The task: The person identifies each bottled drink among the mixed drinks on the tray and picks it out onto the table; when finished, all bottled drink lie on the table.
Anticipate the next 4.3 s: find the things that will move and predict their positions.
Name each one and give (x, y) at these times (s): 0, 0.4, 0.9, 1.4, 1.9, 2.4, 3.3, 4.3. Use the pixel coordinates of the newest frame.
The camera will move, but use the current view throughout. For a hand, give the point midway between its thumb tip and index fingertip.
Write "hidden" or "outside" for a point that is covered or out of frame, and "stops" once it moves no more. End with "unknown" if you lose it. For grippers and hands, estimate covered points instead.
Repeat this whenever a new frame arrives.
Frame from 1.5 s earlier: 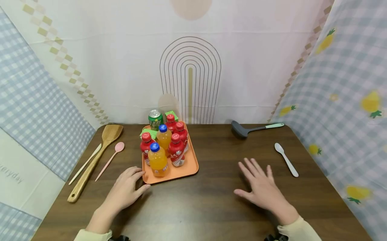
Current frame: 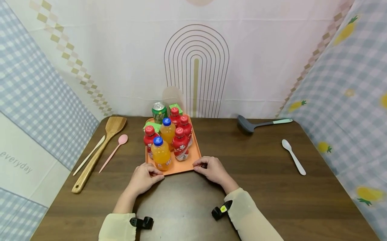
orange soda bottle with blue cap: (161, 154) (161, 154) (161, 154) (161, 154) (161, 154) (162, 156) (178, 158) (241, 143)
right hand: (195, 167) (195, 167) (196, 159) (188, 143) (158, 143) (157, 141) (177, 145) (245, 128)

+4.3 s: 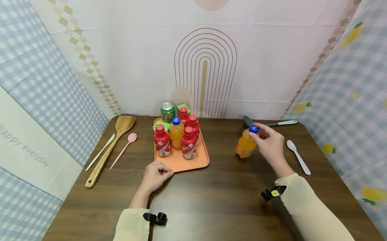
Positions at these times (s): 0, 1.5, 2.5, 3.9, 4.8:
orange soda bottle with blue cap: (247, 143) (252, 136) (252, 135) (244, 134) (247, 132)
right hand: (252, 128) (258, 122) (257, 122) (249, 121) (203, 128)

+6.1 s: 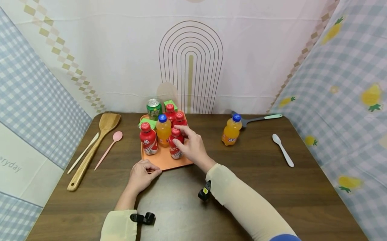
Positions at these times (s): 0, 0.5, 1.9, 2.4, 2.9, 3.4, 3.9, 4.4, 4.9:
red drink bottle with red cap: (176, 144) (176, 147) (190, 142) (209, 135) (219, 133) stops
right hand: (175, 133) (177, 136) (194, 130) (213, 123) (223, 121) stops

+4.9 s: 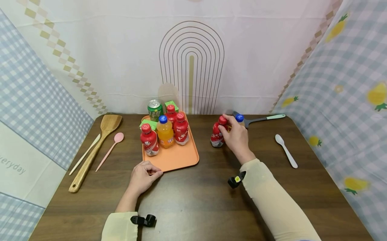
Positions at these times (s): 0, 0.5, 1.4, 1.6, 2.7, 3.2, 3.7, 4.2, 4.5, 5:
red drink bottle with red cap: (181, 129) (181, 129) (181, 129) (181, 129) (181, 135) (182, 142) (183, 146) stops
right hand: (222, 120) (223, 121) (198, 117) (189, 117) (178, 122) (178, 130) (179, 133) (180, 134) (180, 135) (185, 131)

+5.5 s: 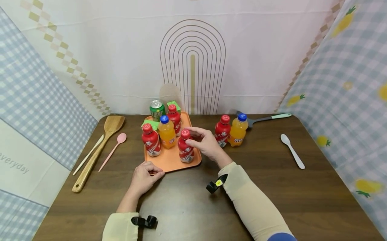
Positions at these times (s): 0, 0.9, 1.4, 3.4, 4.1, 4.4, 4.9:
red drink bottle with red cap: (186, 147) (193, 144) (216, 147) (244, 144) stops
right hand: (187, 134) (197, 130) (220, 133) (251, 131) stops

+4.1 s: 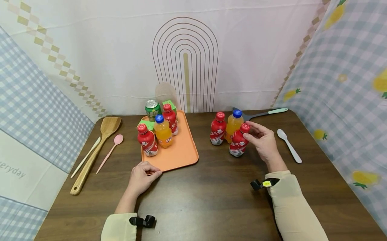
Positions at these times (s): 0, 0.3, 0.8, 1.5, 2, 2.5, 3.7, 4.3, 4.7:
right hand: (247, 128) (247, 127) (247, 128) (248, 127) (251, 123) (250, 123) (196, 125) (168, 108) (165, 107)

